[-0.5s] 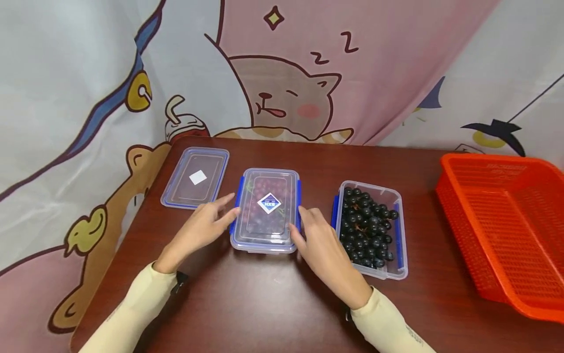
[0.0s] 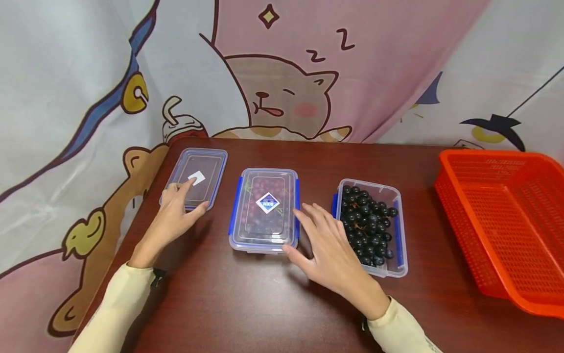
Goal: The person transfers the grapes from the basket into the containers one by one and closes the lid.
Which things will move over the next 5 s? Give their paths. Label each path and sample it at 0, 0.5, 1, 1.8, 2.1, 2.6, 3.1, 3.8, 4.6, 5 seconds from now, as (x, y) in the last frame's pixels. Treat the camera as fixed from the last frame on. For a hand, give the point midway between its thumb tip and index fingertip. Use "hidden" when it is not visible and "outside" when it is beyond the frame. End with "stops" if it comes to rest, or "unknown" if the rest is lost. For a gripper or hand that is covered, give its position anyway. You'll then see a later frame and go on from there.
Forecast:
clear plastic lid with blue rim and diamond sticker: (196, 178) (196, 178) (196, 178) (196, 178) (196, 178) (197, 179) (195, 178) (199, 176) (203, 161) (215, 158)
left hand: (206, 192) (198, 190) (189, 190) (185, 194) (182, 195) (178, 194) (173, 190) (179, 190) (180, 177) (192, 174)
right hand: (295, 229) (311, 233) (335, 234) (369, 237) (378, 240) (385, 241) (390, 239) stops

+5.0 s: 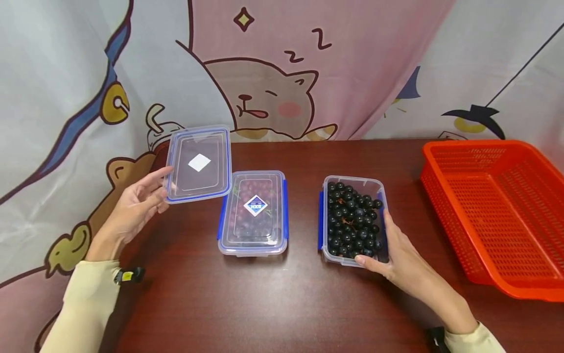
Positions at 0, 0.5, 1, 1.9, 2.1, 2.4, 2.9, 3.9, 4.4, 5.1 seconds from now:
clear plastic lid with blue rim and diamond sticker: (199, 164) (223, 162) (246, 162) (288, 172) (294, 173) (301, 177) (312, 182) (333, 190) (340, 184) (355, 176)
left hand: (176, 181) (199, 178) (224, 177) (264, 184) (270, 187) (278, 190) (288, 194) (309, 202) (312, 191) (320, 195)
right hand: (378, 232) (378, 232) (379, 233) (379, 233) (379, 232) (379, 232) (379, 216) (371, 211) (380, 210) (396, 201)

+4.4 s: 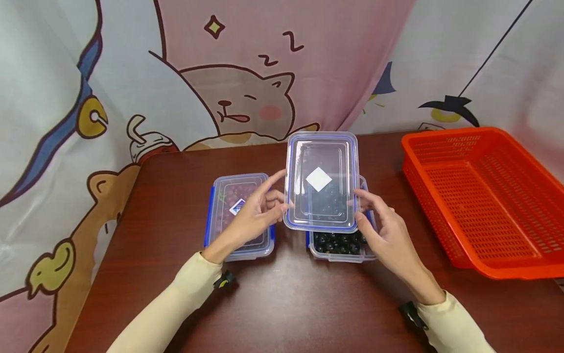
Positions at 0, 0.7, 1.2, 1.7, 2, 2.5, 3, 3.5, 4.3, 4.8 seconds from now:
clear plastic lid with blue rim and diamond sticker: (322, 181) (335, 172) (345, 179) (351, 187) (352, 199) (345, 206) (345, 209) (341, 211) stops
left hand: (295, 191) (302, 193) (307, 193) (308, 191) (310, 187) (320, 194) (325, 202) (324, 207) stops
right hand: (361, 204) (375, 194) (385, 198) (385, 202) (389, 199) (386, 197) (377, 201) (372, 204) stops

